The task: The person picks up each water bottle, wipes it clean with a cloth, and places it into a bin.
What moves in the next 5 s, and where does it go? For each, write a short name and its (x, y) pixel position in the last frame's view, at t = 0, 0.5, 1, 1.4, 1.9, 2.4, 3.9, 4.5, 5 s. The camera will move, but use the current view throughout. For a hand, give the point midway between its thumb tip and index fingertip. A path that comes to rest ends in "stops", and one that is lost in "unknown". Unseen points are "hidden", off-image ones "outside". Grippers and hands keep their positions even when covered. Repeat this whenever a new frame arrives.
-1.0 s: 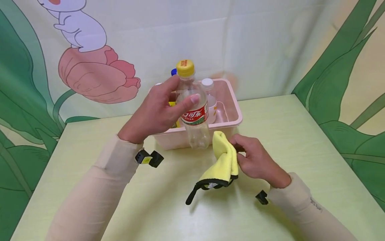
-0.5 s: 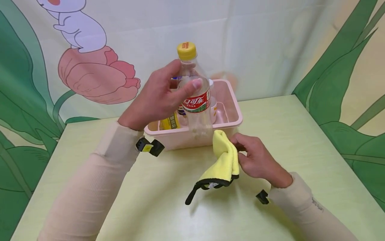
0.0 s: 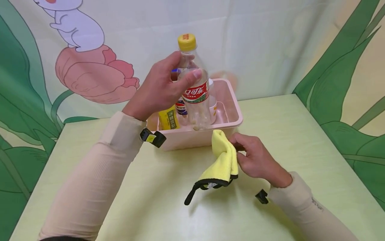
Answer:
clear Coca-Cola bottle with yellow cap: (195, 87) (194, 84) (194, 84) (193, 85) (193, 88) (193, 90) (191, 98) (192, 104) (193, 109)
left hand: (193, 76) (194, 74) (194, 73) (193, 74) (192, 76) (192, 80) (189, 90) (191, 95) (192, 97)

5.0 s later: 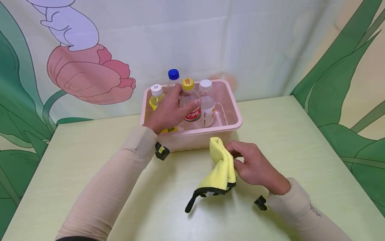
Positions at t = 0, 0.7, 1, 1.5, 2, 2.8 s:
yellow cloth with black trim: (220, 171) (223, 170) (221, 176) (221, 176) (220, 177) (208, 197)
left hand: (190, 99) (189, 101) (189, 100) (190, 100) (188, 96) (162, 70)
right hand: (220, 154) (221, 154) (217, 157) (215, 158) (214, 160) (194, 186)

